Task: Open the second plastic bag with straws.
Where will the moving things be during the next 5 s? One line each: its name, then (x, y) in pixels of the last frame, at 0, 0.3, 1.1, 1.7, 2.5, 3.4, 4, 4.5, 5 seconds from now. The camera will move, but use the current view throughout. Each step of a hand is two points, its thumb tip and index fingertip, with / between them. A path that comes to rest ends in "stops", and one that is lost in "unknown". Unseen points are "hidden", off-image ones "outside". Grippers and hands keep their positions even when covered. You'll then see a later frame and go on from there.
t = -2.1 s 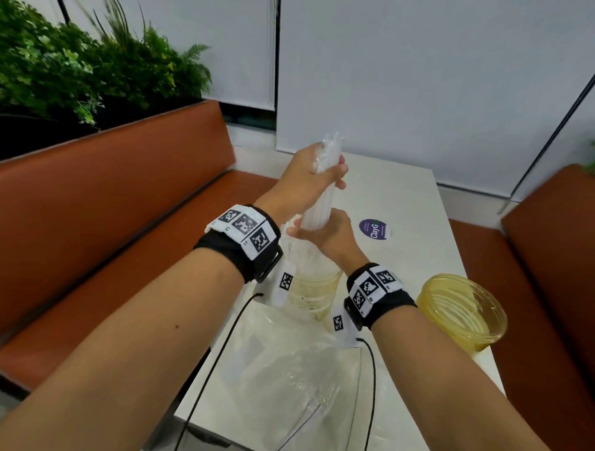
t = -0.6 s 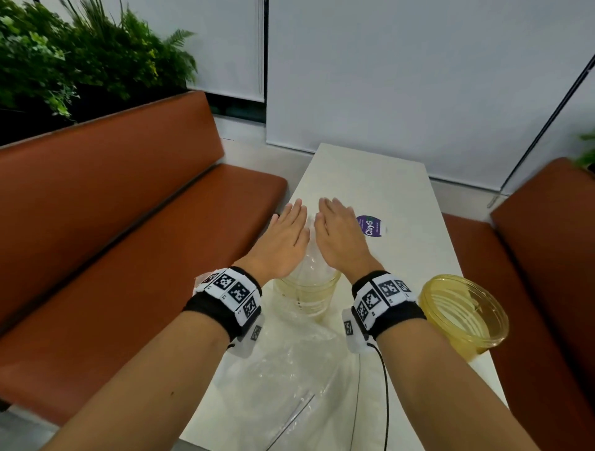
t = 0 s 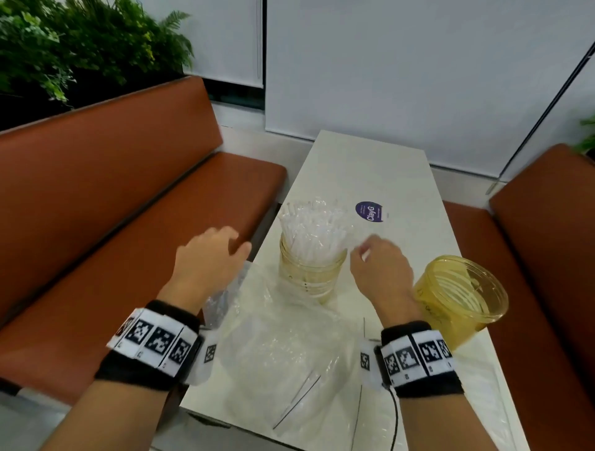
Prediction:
empty clear zip bag: (284, 358) (292, 366) (315, 364) (359, 407) stops
clear zip bag of straws: (482, 400) (482, 400) (452, 357) (356, 326) (377, 338) (384, 324) (371, 338) (361, 337) (381, 349)
left hand: (251, 242)/(241, 234) (258, 320)/(251, 293) (283, 332)/(271, 317) (312, 313)/(305, 304) (381, 277)/(381, 288) (339, 267)/(351, 277) (304, 283)/(342, 273) (327, 288)/(342, 263) (407, 326)/(356, 264)
right hand: (358, 245)/(361, 250) (377, 340)/(406, 332) (488, 274)/(492, 319) (380, 282)/(366, 294) (384, 269)/(383, 290) (427, 291)/(416, 286) (461, 303)/(429, 297) (342, 330)/(350, 308) (363, 255)/(363, 255)

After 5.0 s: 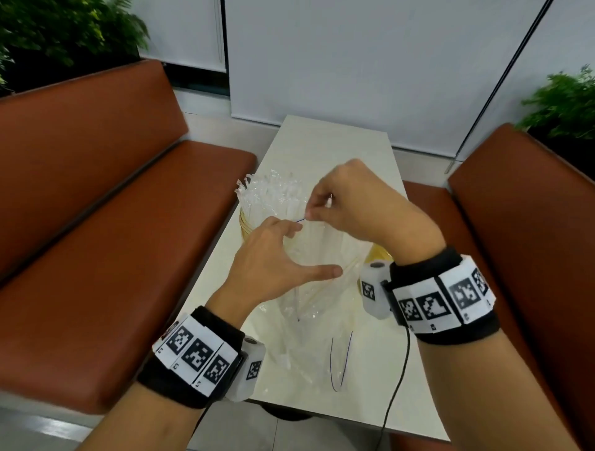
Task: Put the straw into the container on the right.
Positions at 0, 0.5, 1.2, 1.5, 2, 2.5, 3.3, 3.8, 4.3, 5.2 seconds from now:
clear zip bag of straws: (316, 288) (313, 302) (304, 295) (308, 288) (315, 286) (318, 286) (309, 283) (318, 287) (309, 296) (305, 282)
bundle of wrapped straws: hidden (296, 233) (420, 127) (474, 159) (418, 234) (429, 241) stops
bundle of wrapped straws: hidden hidden hidden hidden hidden hidden hidden (301, 221) (295, 221) (456, 152)
left hand: (342, 270)/(304, 225) (322, 242)/(312, 233) (328, 265)/(308, 235) (327, 258)/(314, 233) (326, 247)/(324, 232) (296, 246)/(318, 228) (282, 241)/(300, 222) (341, 245)/(304, 225) (309, 235)/(306, 218) (317, 241)/(298, 214)
right hand: (305, 212)/(306, 213) (266, 196)/(282, 169) (415, 63)/(431, 104) (472, 115)/(479, 147) (399, 221)/(423, 211) (332, 208)/(337, 209) (307, 235)/(316, 230) (288, 191)/(293, 189) (264, 228)/(289, 220) (465, 106)/(466, 147)

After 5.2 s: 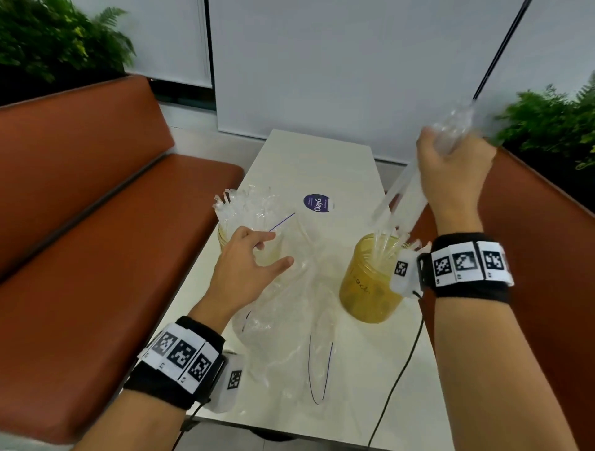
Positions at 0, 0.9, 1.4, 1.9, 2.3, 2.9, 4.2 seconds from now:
clear zip bag of straws: (281, 298) (279, 297) (284, 303) (279, 315) (278, 313) (277, 309) (280, 304)
bundle of wrapped straws: (423, 167) (379, 246) hidden hidden hidden hidden hidden
bundle of wrapped straws: hidden hidden hidden (268, 303) (268, 254) (380, 131) (392, 235)
left hand: (292, 256)/(274, 229) (263, 248)/(276, 233) (245, 246)/(271, 231) (236, 249)/(262, 235) (232, 248)/(252, 241) (240, 249)/(261, 235) (251, 254)/(270, 239)
right hand: (428, 125)/(432, 163) (375, 222)/(397, 220) (286, 266)/(266, 266) (279, 309)/(256, 289) (255, 254)/(256, 250) (390, 79)/(398, 79) (381, 210)/(395, 211)

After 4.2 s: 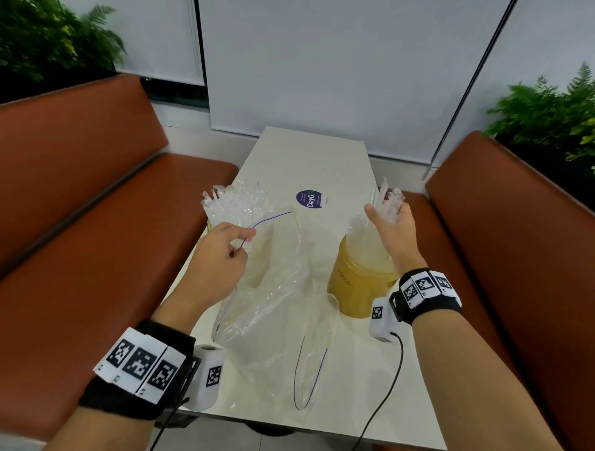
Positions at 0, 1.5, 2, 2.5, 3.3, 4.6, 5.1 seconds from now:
clear zip bag of straws: (267, 298) (270, 297) (265, 311) (265, 320) (262, 314) (268, 312) (265, 321)
bundle of wrapped straws: hidden hidden hidden (259, 299) (323, 156) (369, 247) hidden
left hand: (237, 248)/(256, 234) (245, 257)/(264, 236) (232, 255)/(258, 232) (222, 258)/(249, 237) (227, 254)/(248, 235) (239, 256)/(260, 235) (233, 253)/(260, 230)
right hand: (368, 203)/(383, 204) (366, 181)/(359, 186) (280, 311)/(248, 285) (259, 317)/(249, 297) (311, 122)/(313, 111) (365, 226)/(361, 220) (271, 308)/(250, 281)

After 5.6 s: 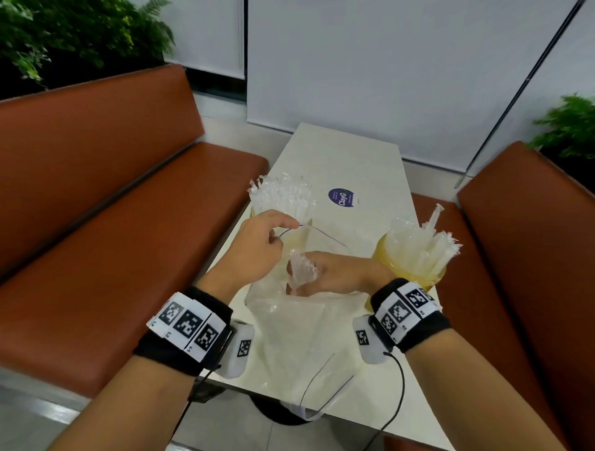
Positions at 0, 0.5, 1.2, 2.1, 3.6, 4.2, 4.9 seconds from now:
clear zip bag of straws: (302, 314) (303, 307) (310, 301) (310, 299) (305, 310) (309, 298) (307, 295)
bundle of wrapped straws: (301, 279) (385, 179) (438, 211) (411, 234) hidden hidden hidden
bundle of wrapped straws: hidden hidden hidden hidden (309, 270) (486, 105) (430, 216)
left hand: (270, 238)/(297, 224) (277, 237)/(299, 222) (281, 239)/(304, 224) (283, 239)/(306, 224) (271, 235)/(297, 221) (277, 237)/(302, 223) (278, 237)/(302, 223)
right hand: (287, 295)/(292, 284) (384, 130)/(396, 120) (431, 192)/(441, 186) (419, 203)/(419, 212) (299, 269)/(295, 267) (490, 65)/(512, 53) (418, 214)/(427, 205)

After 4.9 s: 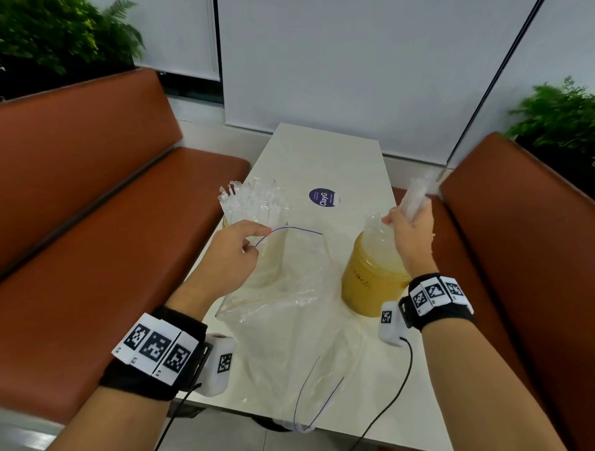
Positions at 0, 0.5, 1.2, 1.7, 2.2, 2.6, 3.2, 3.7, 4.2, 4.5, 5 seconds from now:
clear zip bag of straws: (281, 305) (283, 305) (279, 323) (275, 325) (290, 307) (286, 301) (286, 299) (286, 298) (286, 297) (289, 296) (314, 306)
bundle of wrapped straws: (404, 214) (388, 235) hidden hidden hidden hidden hidden hidden hidden hidden hidden
bundle of wrapped straws: hidden hidden hidden (255, 295) (317, 233) (469, 148) (440, 182) (429, 188) (413, 215) (392, 238) hidden
left hand: (247, 246)/(272, 230) (249, 245)/(275, 230) (253, 247)/(280, 229) (238, 245)/(266, 227) (242, 241)/(264, 223) (247, 242)/(269, 227) (247, 243)/(271, 227) (246, 242)/(269, 226) (247, 240)/(270, 225) (259, 248)/(276, 226) (289, 256)/(311, 228)
right hand: (392, 212)/(401, 203) (388, 193)/(388, 189) (273, 327)/(255, 300) (241, 312)/(251, 322) (307, 203)/(304, 213) (483, 101)/(473, 109) (446, 161)/(448, 149) (423, 164)/(426, 153) (405, 194)/(431, 165) (387, 215)/(388, 209) (295, 275)/(306, 283)

